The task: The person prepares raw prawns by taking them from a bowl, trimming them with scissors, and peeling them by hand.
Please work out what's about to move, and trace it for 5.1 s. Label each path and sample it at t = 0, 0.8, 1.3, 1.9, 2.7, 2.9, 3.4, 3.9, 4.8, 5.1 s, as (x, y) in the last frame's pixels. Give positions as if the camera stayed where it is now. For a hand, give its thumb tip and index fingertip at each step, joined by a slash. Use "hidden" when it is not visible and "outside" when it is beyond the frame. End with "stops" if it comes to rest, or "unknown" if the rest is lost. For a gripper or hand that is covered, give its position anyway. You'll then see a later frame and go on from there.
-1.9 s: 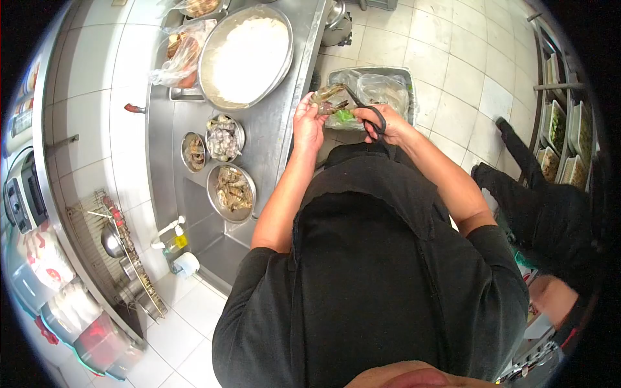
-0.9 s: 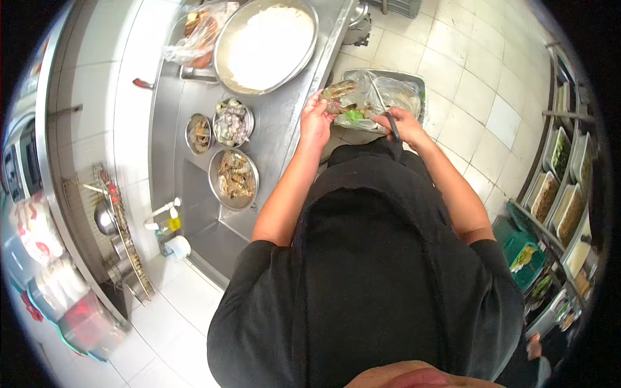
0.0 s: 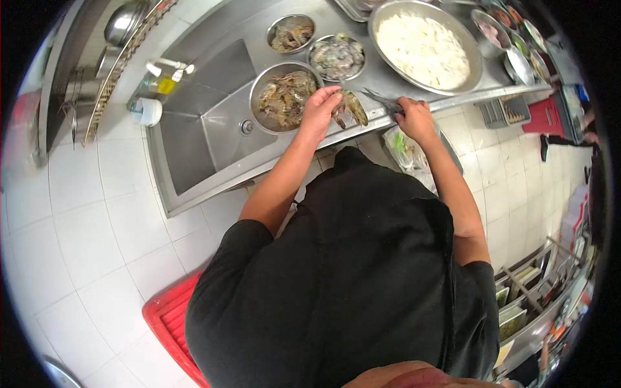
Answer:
black-handled kitchen scissors: (388, 103) (395, 96) (402, 98) (384, 87) (389, 92) stops
raw prawn: (350, 105) (284, 23) (292, 32) (292, 32) hidden hidden hidden hidden hidden hidden
raw prawn: hidden hidden hidden hidden (280, 110) (296, 92) (344, 84) (408, 119) (451, 145) (457, 149)
left hand: (339, 95)/(340, 89) (273, 17)/(273, 13) (249, 47)/(250, 43) (246, 81)/(248, 77) (246, 93)/(249, 89) (255, 88)/(257, 83) (341, 88)/(345, 80) (401, 115)/(406, 113) (445, 139)/(444, 137) (459, 148)/(458, 151)
right hand: (399, 115)/(400, 104) (388, 96)/(390, 89) (390, 93)/(389, 85) (345, 92)/(341, 85) (275, 109)/(282, 104) (286, 80)/(288, 81) (346, 93)/(341, 88) (416, 130)/(415, 129) (453, 152)/(458, 144) (460, 154)/(465, 153)

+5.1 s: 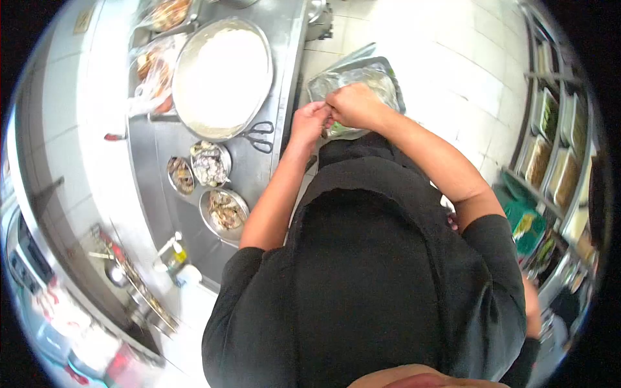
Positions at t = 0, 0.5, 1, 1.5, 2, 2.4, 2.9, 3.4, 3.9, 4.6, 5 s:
raw prawn: (328, 113) (326, 106) (329, 77) (319, 55) (319, 61) (315, 69) (315, 69) (313, 63) (318, 64) (313, 72) (314, 75)
left hand: (329, 107)/(334, 108) (327, 107)/(330, 111) (314, 80)/(320, 75) (310, 56)/(312, 55) (319, 66)/(311, 61) (316, 79)/(308, 71) (314, 81)/(305, 73) (320, 70)/(308, 56) (326, 72)/(313, 57) (315, 77)/(304, 68) (314, 80)/(307, 70)
right hand: (332, 116)/(338, 106) (325, 105)/(326, 101) (334, 73)/(326, 76) (320, 44)/(317, 45) (316, 51)/(312, 53) (324, 50)/(322, 51) (329, 45)/(318, 44) (321, 59)/(322, 57) (324, 38)/(326, 40) (311, 69)/(310, 63) (324, 49)/(324, 48)

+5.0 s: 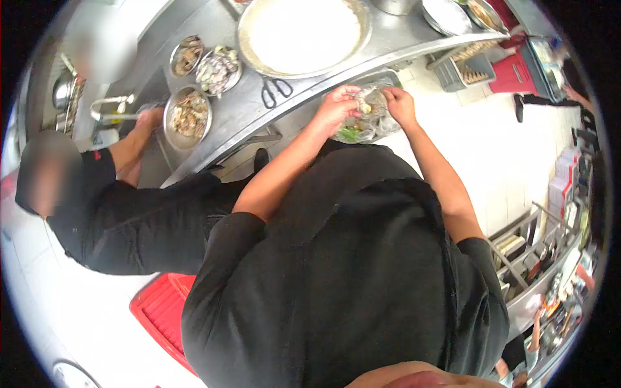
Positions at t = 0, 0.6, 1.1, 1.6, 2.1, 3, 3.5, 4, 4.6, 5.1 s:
raw prawn: (362, 100) (209, 70) hidden hidden hidden hidden hidden hidden hidden hidden
raw prawn: hidden hidden hidden hidden hidden (183, 122) (201, 90) (321, 78) (359, 88) (362, 96)
left hand: (358, 103)/(361, 92) (213, 76)/(208, 67) (217, 67)/(211, 58) (233, 65)/(220, 55) (229, 54)/(213, 44) (191, 126)/(184, 122) (201, 97)/(198, 85) (320, 84)/(312, 54) (351, 90)/(355, 83) (356, 95)/(361, 96)
right hand: (385, 91)/(385, 90) (386, 106)/(387, 109) (390, 117)/(390, 120) (384, 121)/(384, 122) (392, 124)/(392, 125) (388, 126)/(388, 127) (350, 91)/(350, 79) (316, 95)/(309, 72) (365, 93)/(357, 83) (371, 99)/(363, 93)

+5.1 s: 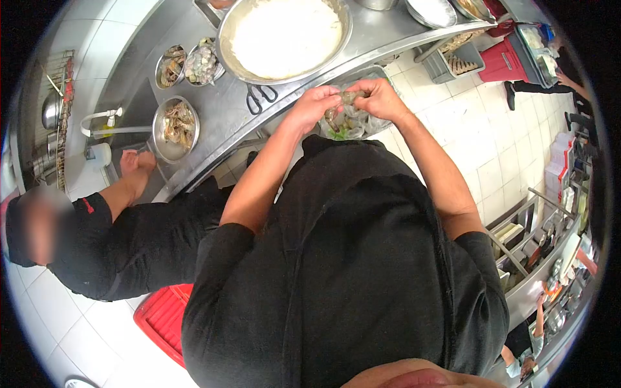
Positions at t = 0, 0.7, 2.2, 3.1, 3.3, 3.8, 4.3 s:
raw prawn: (346, 98) (343, 100) (345, 97) (349, 104) (348, 104) (347, 102) (370, 105)
left hand: (340, 97)/(345, 97) (330, 103)/(338, 96) (336, 106)/(340, 83) (337, 105)/(346, 81) (335, 105)/(346, 81) (306, 89)/(304, 80) (258, 73)/(249, 69)
right hand: (355, 100)/(347, 95) (355, 102)/(351, 91) (350, 103)/(345, 100) (354, 104)/(348, 102) (353, 102)/(346, 98) (356, 102)/(348, 97) (374, 105)/(368, 98)

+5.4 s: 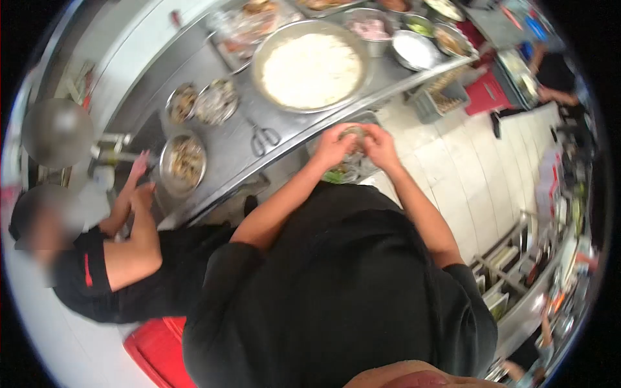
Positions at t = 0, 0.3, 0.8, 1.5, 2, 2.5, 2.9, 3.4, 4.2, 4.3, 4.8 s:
raw prawn: (355, 136) (356, 135) (345, 134) (346, 134) (343, 135) (342, 136) (338, 135) (344, 137) (342, 139) (340, 141) (327, 141)
left hand: (354, 137)/(359, 127) (347, 133)/(352, 127) (338, 131)/(343, 126) (345, 136)/(341, 124) (339, 140)/(336, 128) (336, 143)/(339, 130) (336, 140)/(341, 126) (344, 146)/(346, 130) (329, 146)/(337, 130) (326, 148)/(335, 132) (321, 149)/(329, 132)
right hand: (366, 138)/(358, 129) (362, 137)/(354, 129) (349, 125)/(347, 123) (354, 132)/(351, 129) (369, 128)/(366, 125) (350, 138)/(347, 130) (345, 138)/(344, 134) (367, 127)/(367, 127) (349, 137)/(350, 139) (349, 140)/(350, 142) (370, 143)/(371, 141)

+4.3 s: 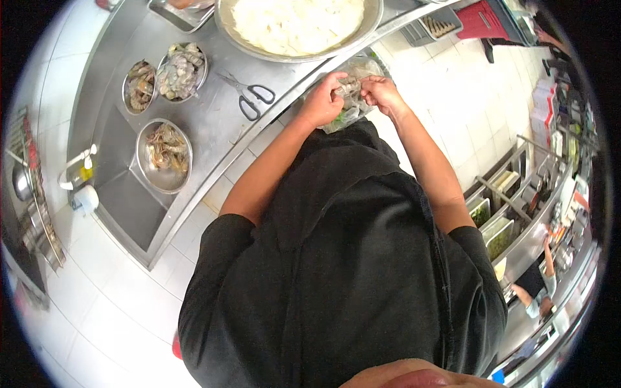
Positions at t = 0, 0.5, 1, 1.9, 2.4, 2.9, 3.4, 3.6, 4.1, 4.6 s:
black-handled kitchen scissors: (247, 94) (247, 94) (247, 94) (247, 94) (247, 94) (247, 94) (247, 94) (247, 94) (247, 99) (248, 81)
raw prawn: (350, 86) (336, 89) (266, 93) hidden hidden hidden hidden hidden hidden hidden
raw prawn: hidden hidden hidden hidden (160, 162) (170, 132) (179, 142) (192, 136) (200, 135) (193, 142)
left hand: (337, 97)/(344, 77) (330, 99)/(336, 77) (270, 104)/(256, 81) (190, 88)/(164, 82) (151, 187)/(133, 190) (169, 186)/(149, 187) (191, 156)/(173, 146) (199, 151)/(185, 139) (196, 150)/(187, 139) (192, 157)/(180, 146)
right hand: (360, 83)/(362, 86) (381, 83)/(380, 80) (371, 97)/(372, 95) (358, 114)/(358, 109) (158, 159)/(153, 155) (171, 136)/(165, 121) (191, 152)/(183, 136) (210, 153)/(199, 145) (248, 112)/(247, 102) (255, 97)/(255, 87)

